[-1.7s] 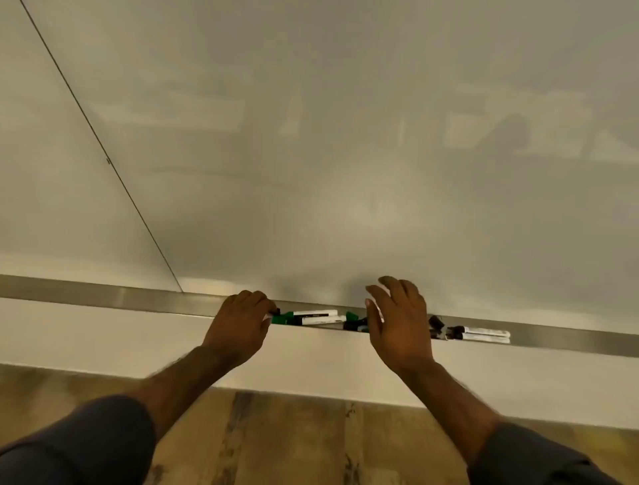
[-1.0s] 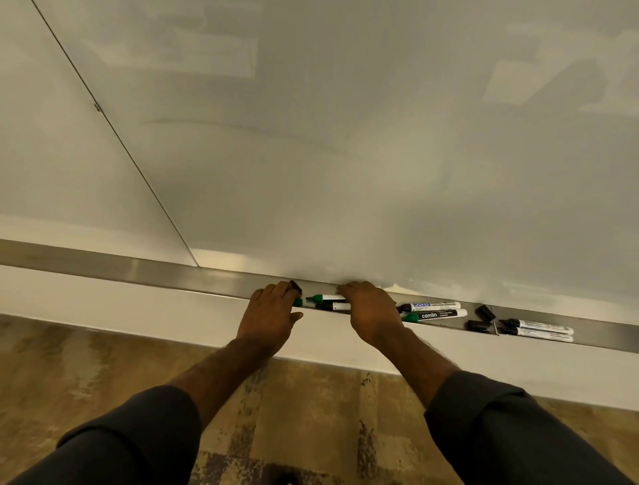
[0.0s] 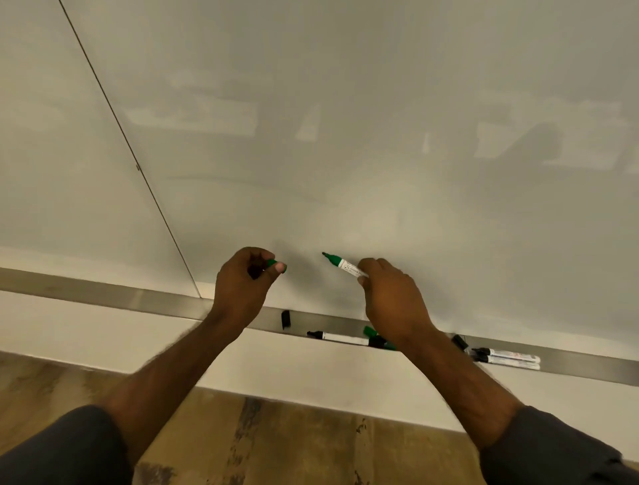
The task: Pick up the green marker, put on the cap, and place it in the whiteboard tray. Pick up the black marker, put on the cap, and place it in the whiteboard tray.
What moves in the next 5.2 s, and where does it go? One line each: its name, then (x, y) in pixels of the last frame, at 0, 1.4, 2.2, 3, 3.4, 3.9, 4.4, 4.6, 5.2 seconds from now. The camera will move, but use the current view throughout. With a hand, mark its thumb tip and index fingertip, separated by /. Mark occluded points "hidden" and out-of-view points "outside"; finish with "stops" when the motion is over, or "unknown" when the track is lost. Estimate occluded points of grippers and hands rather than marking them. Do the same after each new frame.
green whiteboard marker: (350, 268) (404, 207) (344, 314) (330, 334) stops
green marker cap: (276, 266) (367, 207) (322, 313) (304, 331) stops
black whiteboard marker: (339, 338) (339, 338) (339, 338) (330, 336) (344, 306) (402, 203) (484, 185) (527, 186) (442, 227)
black marker cap: (286, 319) (286, 319) (286, 319) (273, 327) (272, 291) (318, 194) (415, 188) (446, 189) (385, 226)
left hand: (280, 263)/(273, 257) (354, 203)/(369, 205) (273, 314)/(293, 296) (279, 326)/(281, 324) (273, 292)/(283, 285) (318, 201)/(328, 186) (407, 192)/(419, 178) (428, 188)/(442, 191) (366, 232)/(380, 221)
right hand: (365, 274)/(359, 268) (417, 206)/(405, 203) (366, 324)/(348, 310) (345, 346)/(333, 332) (353, 308)/(344, 299) (416, 215)/(400, 202) (475, 204)/(457, 187) (505, 196)/(484, 187) (427, 244)/(412, 229)

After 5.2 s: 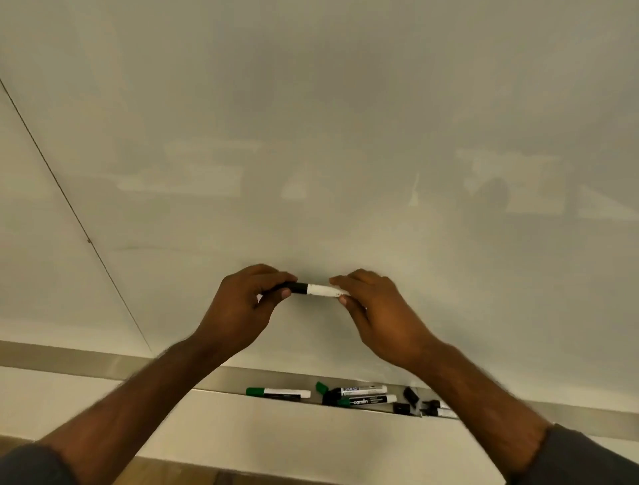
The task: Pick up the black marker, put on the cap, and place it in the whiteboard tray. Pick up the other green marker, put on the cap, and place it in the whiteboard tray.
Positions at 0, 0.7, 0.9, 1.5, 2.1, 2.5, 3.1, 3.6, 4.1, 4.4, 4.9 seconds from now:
black whiteboard marker: (321, 291) (266, 372) (267, 379) (285, 386) stops
black marker cap: (295, 288) (253, 374) (253, 382) stops
green Camlin whiteboard marker: (367, 400) (367, 400) (367, 400) (358, 405) (374, 409) (377, 405) (376, 346) (384, 282) (390, 262) (395, 256) (354, 322)
green marker cap: (321, 388) (322, 389) (322, 389) (322, 389) hidden hidden (319, 351) (320, 280) (353, 262) (365, 256) (329, 320)
left hand: (282, 293)/(293, 283) (246, 375)/(255, 370) (245, 381)/(255, 377) (322, 399)/(329, 395) (328, 398)/(331, 391) (312, 392)/(325, 387) (321, 357)/(325, 344) (317, 287)/(324, 273) (339, 265)/(352, 258) (350, 256)/(360, 251) (326, 322)/(331, 312)
right hand: (337, 303)/(325, 289) (294, 386)/(284, 377) (296, 390)/(284, 380) (376, 405)/(359, 396) (380, 405)/(377, 402) (383, 403)/(378, 400) (383, 350)/(380, 348) (396, 289)/(384, 274) (393, 267)/(385, 258) (390, 262)/(384, 256) (370, 329)/(359, 319)

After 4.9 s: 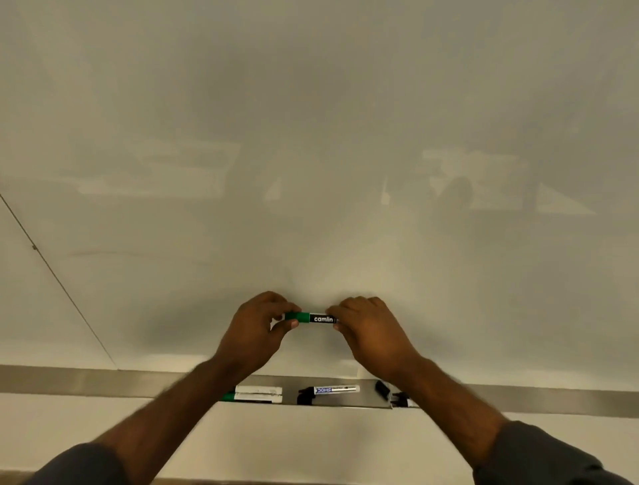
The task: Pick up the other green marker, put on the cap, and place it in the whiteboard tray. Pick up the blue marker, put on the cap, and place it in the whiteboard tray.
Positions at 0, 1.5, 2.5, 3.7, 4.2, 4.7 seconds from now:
green Camlin whiteboard marker: (321, 318) (325, 402) stops
green marker cap: (297, 317) (298, 399) stops
blue-labelled DOMS marker: (332, 389) (339, 394) (364, 278) (358, 238) (361, 242) (336, 301)
black marker cap: (305, 399) (304, 398) (289, 274) (317, 239) (325, 243) (310, 301)
left hand: (295, 320)/(300, 310) (305, 400)/(306, 395) (290, 279)/(294, 265) (312, 243)/(320, 228) (322, 247)/(332, 232) (308, 310)/(318, 302)
right hand: (339, 324)/(328, 315) (352, 395)/(348, 388) (383, 281)/(370, 272) (386, 246)/(364, 231) (378, 248)/(362, 237) (355, 309)/(341, 301)

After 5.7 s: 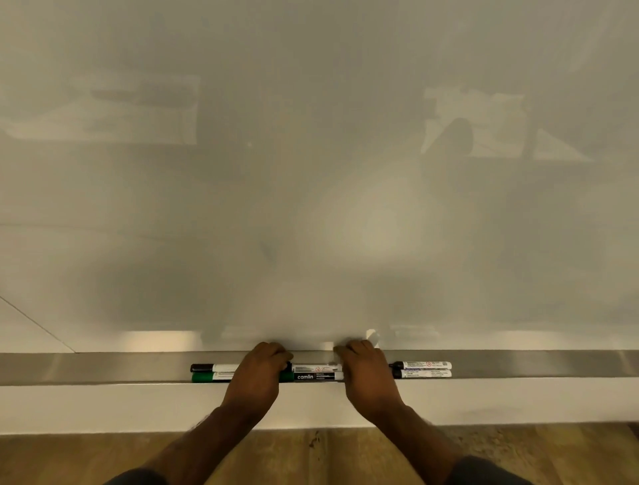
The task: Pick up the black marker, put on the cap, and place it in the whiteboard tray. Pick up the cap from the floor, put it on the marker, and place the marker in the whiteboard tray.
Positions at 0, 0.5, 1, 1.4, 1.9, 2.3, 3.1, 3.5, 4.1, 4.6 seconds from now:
black whiteboard marker: (421, 373) (415, 375) (430, 369) (458, 314) (574, 244) (604, 254) (440, 300) (387, 359) stops
black marker cap: hidden hidden (374, 365) (397, 315) (478, 241) (573, 258) (408, 302) (369, 359) (360, 371) (360, 371)
black whiteboard marker: (421, 365) (421, 365) (421, 365) (421, 365) (421, 365) (421, 365) (421, 365) (421, 365) (411, 374) (410, 373)
left hand: (282, 367)/(295, 357) (365, 366)/(381, 349) (363, 364)/(367, 356) (383, 311)/(392, 301) (435, 242)/(452, 220) (523, 259)/(528, 235) (400, 303)/(412, 291) (366, 363)/(372, 355) (352, 368)/(354, 362) (351, 402)/(353, 391)
right hand: (357, 372)/(341, 351) (428, 376)/(411, 364) (440, 368)/(426, 359) (464, 313)/(454, 304) (611, 252)/(554, 233) outside/(572, 240) (459, 303)/(442, 287) (414, 367)/(393, 359) (419, 368)/(417, 371) (429, 378)/(412, 368)

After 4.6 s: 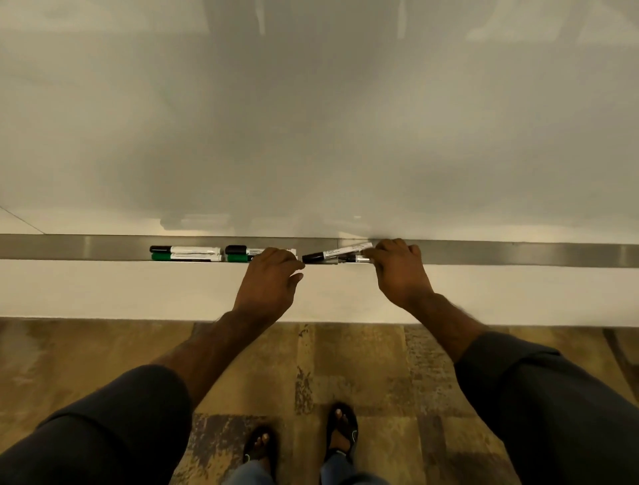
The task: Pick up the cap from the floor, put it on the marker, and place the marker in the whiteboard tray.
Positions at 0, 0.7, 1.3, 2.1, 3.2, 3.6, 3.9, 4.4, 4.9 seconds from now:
black marker cap: hidden outside outside outside hidden hidden hidden (429, 371) (453, 312)
left hand: (297, 279)/(300, 269) (267, 280)/(271, 266) (283, 280)/(285, 263) (365, 336)/(365, 308) (402, 407)/(409, 389) (397, 399)/(402, 382) (394, 394)/(399, 377) (399, 361)/(406, 339) (401, 295)/(413, 268)
right hand: (380, 262)/(366, 253) (375, 262)/(368, 253) (383, 253)/(373, 245) (433, 337)/(429, 326) outside (428, 470)/(433, 474) (418, 442)/(418, 433) (420, 360)/(423, 344) (427, 291)/(426, 265)

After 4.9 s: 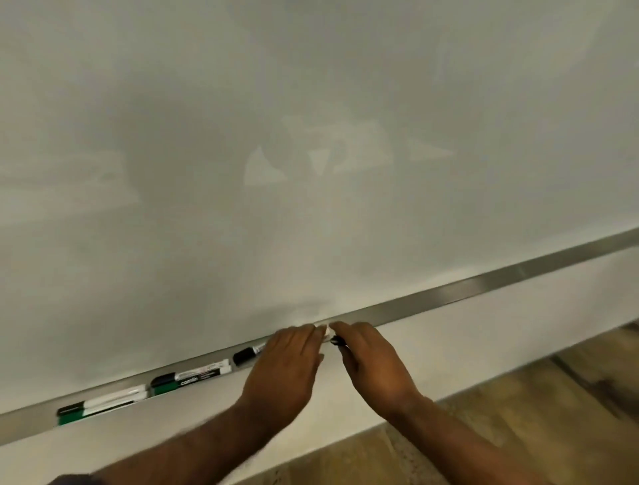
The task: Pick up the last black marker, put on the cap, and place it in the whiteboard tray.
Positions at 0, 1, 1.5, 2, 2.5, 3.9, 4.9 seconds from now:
black whiteboard marker: (301, 342) (301, 342) (297, 348) (241, 283) (215, 275) (263, 326) (261, 352)
black marker cap: (338, 341) (140, 324) (168, 344) (153, 311) (154, 286) (230, 329) (231, 353)
left hand: (321, 359)/(323, 330) (142, 330)/(162, 317) (180, 349)/(179, 341) (150, 319)/(154, 306) (150, 299)/(156, 285) (198, 340)/(198, 340) (156, 402)/(137, 370)
right hand: (343, 348)/(330, 323) (275, 310)/(265, 306) (305, 343)/(303, 341) (248, 277)/(241, 280) (223, 267)/(217, 271) (267, 319)/(264, 317) (271, 352)/(252, 347)

